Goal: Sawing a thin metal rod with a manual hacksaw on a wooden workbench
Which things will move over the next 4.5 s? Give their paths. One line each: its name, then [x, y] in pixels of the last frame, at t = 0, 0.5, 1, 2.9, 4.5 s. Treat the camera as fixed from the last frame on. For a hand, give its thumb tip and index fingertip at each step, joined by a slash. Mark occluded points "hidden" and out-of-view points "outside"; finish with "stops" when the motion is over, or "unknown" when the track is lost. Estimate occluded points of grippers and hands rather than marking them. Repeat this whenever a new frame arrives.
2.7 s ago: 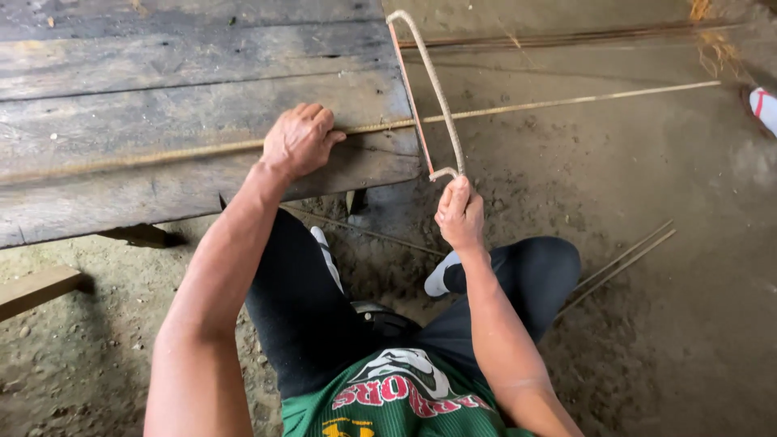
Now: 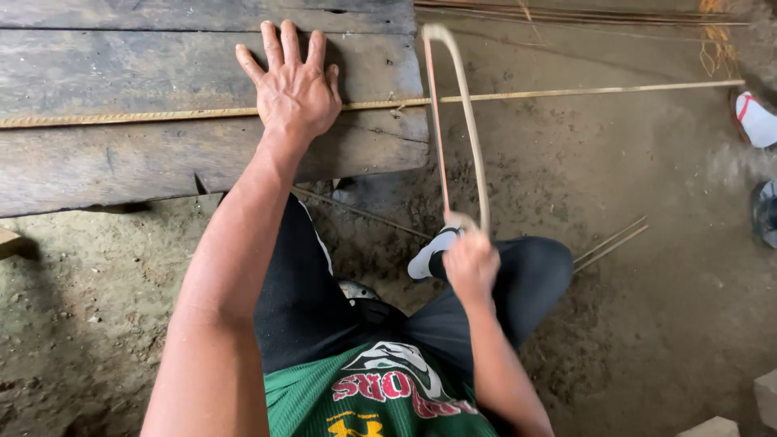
hacksaw with bent rebar frame: [461, 140] [461, 159] [464, 108] [451, 77] [461, 185]
left hand: [330, 68]/[314, 34] [337, 59]/[310, 25] [374, 100]/[321, 33] [385, 101]/[329, 30] [371, 103]/[319, 30]
right hand: [481, 244]/[478, 245] [496, 254]/[481, 283] [485, 224]/[479, 211] [465, 183]/[460, 178] [472, 276]/[462, 280]

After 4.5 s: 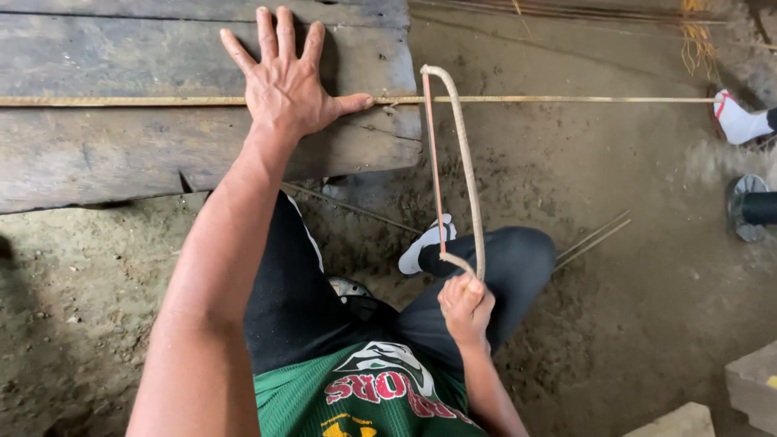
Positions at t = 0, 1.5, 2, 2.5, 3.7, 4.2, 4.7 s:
hacksaw with bent rebar frame: [459, 180] [450, 61] [463, 135] [461, 178] [449, 94] [440, 32] [453, 119]
right hand: [470, 270]/[460, 274] [467, 154]/[457, 145] [478, 243]/[473, 238] [469, 271]/[462, 292] [464, 206]/[452, 194] [461, 145]/[453, 139] [462, 208]/[439, 199]

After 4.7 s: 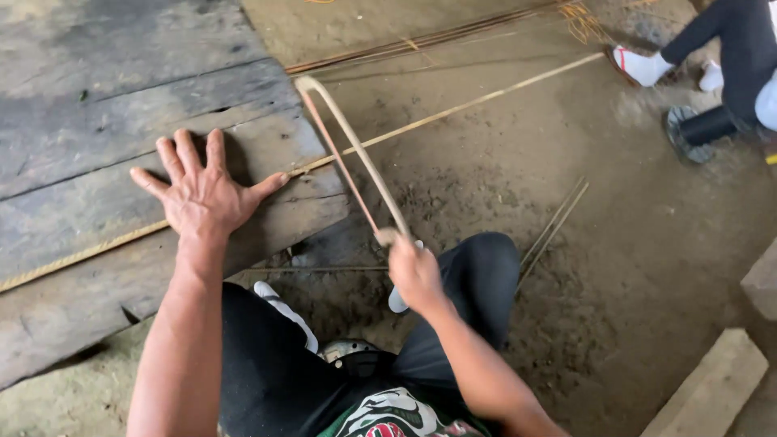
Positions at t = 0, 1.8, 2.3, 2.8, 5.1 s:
hacksaw with bent rebar frame: [361, 168] [391, 210] [380, 187] [345, 121] [387, 220]
right hand: [399, 241]/[378, 240] [433, 297]/[437, 309] [419, 270]/[425, 284] [408, 188]/[394, 213] [425, 299]/[431, 315]

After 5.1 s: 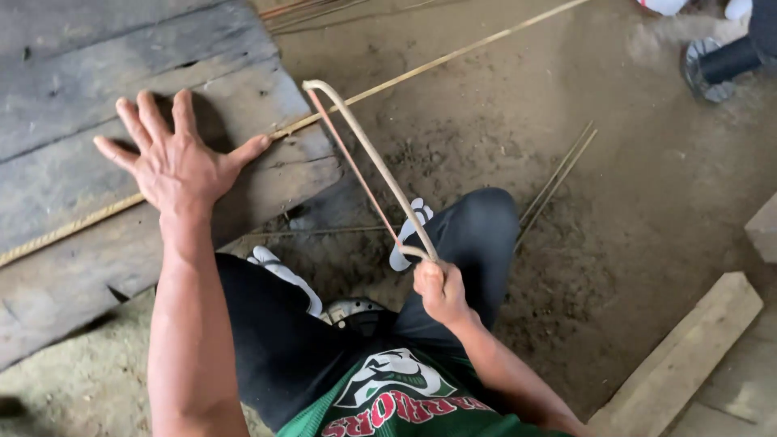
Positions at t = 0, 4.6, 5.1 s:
hacksaw with bent rebar frame: [378, 178] [341, 62] [372, 114]
left hand: [267, 142]/[183, 96] [255, 136]/[223, 138] [258, 135]/[226, 137]
right hand: [420, 259]/[428, 275] [394, 148]/[384, 145] [424, 205]/[402, 200]

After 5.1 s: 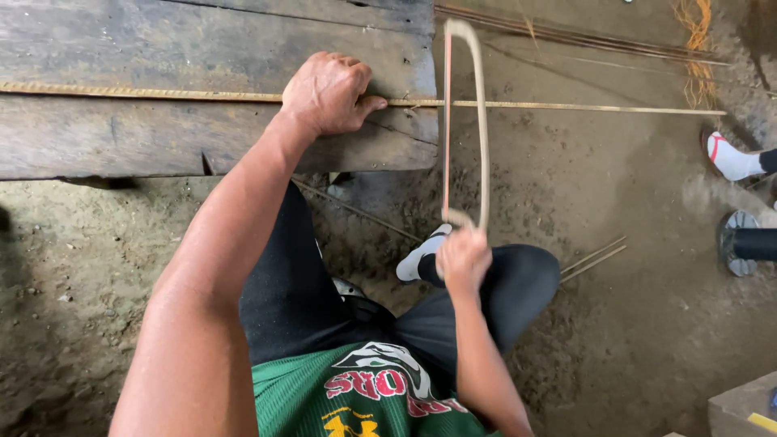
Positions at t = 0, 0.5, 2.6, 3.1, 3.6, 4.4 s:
hacksaw with bent rebar frame: [471, 136] [474, 184] [472, 171] [465, 157] [470, 71] [477, 84]
left hand: [381, 103]/[353, 90] [380, 103]/[352, 91] [381, 101]/[353, 90] [376, 102]/[348, 93] [379, 104]/[351, 90] [359, 59]/[337, 58]
right hand: [474, 237]/[455, 223] [483, 281]/[472, 300] [471, 269]/[472, 271] [475, 263]/[466, 271] [481, 140]/[453, 176] [494, 157]/[470, 157]

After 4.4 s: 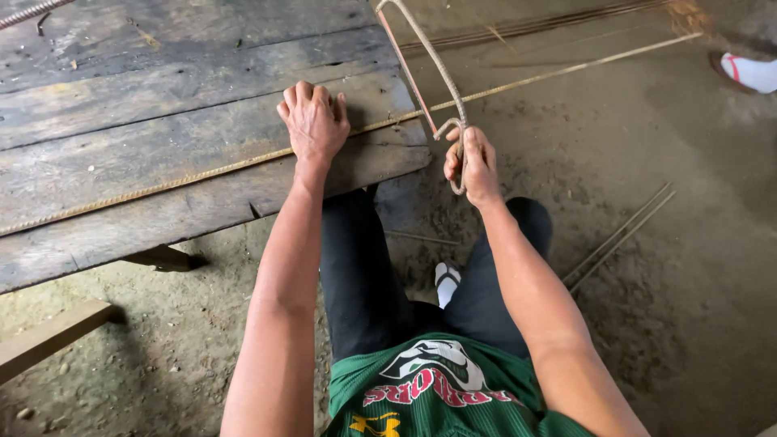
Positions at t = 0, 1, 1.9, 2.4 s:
hacksaw with bent rebar frame: [432, 80] [419, 72] [439, 106] [467, 182]
left hand: [341, 98]/[324, 103] [385, 124]/[354, 93] [389, 116]/[353, 78] [390, 115]/[352, 76]
right hand: [468, 131]/[450, 138] [429, 147]/[430, 160] [479, 189]/[470, 189] [521, 265]/[515, 268]

